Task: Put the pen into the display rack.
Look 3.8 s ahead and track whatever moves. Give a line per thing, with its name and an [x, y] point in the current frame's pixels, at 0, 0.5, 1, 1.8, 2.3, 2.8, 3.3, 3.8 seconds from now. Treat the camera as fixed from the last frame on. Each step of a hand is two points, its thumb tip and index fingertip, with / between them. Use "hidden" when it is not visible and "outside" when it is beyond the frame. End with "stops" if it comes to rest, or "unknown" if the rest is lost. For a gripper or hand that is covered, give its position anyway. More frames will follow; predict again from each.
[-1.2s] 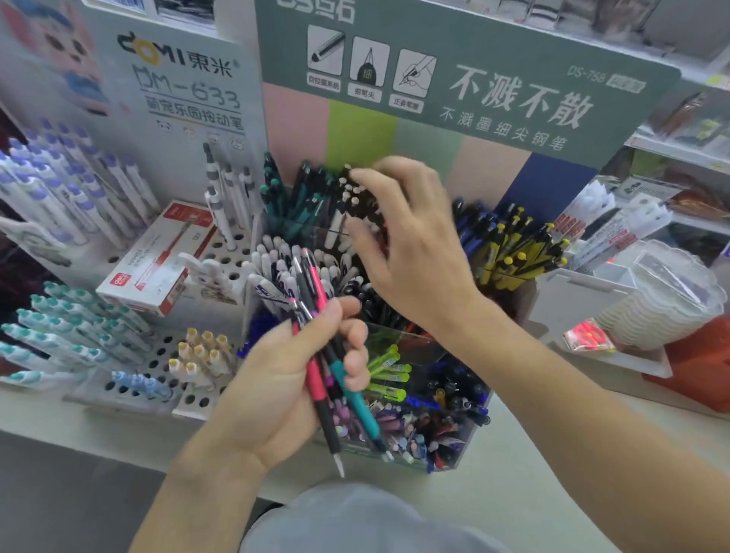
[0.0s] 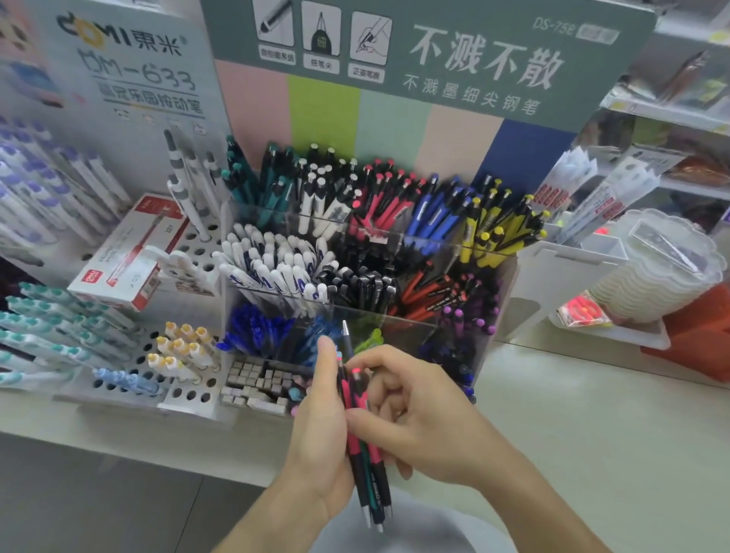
pair of pink and black pens: [365, 439] [425, 330] [393, 199] hidden hidden hidden hidden hidden
purple and black pen: [350, 371] [349, 354] [332, 360] [308, 339] [342, 341] [547, 294] hidden hidden
teal and black pen: [370, 479] [329, 439] [336, 416] [323, 378] [393, 389] [364, 346] [357, 319] [297, 119]
left hand: [338, 335]/[419, 389] [385, 344]/[379, 373] [346, 315]/[361, 340] [294, 296]/[326, 312] [383, 337]/[366, 381] [334, 355]/[350, 364] [333, 334]/[346, 329] [262, 203]/[216, 145]
right hand: [348, 413]/[343, 372] [451, 294]/[453, 289] [397, 178]/[411, 175] [332, 385]/[345, 355] [392, 359]/[401, 359] [596, 290]/[599, 281] [417, 330]/[429, 287] [300, 132]/[309, 79]

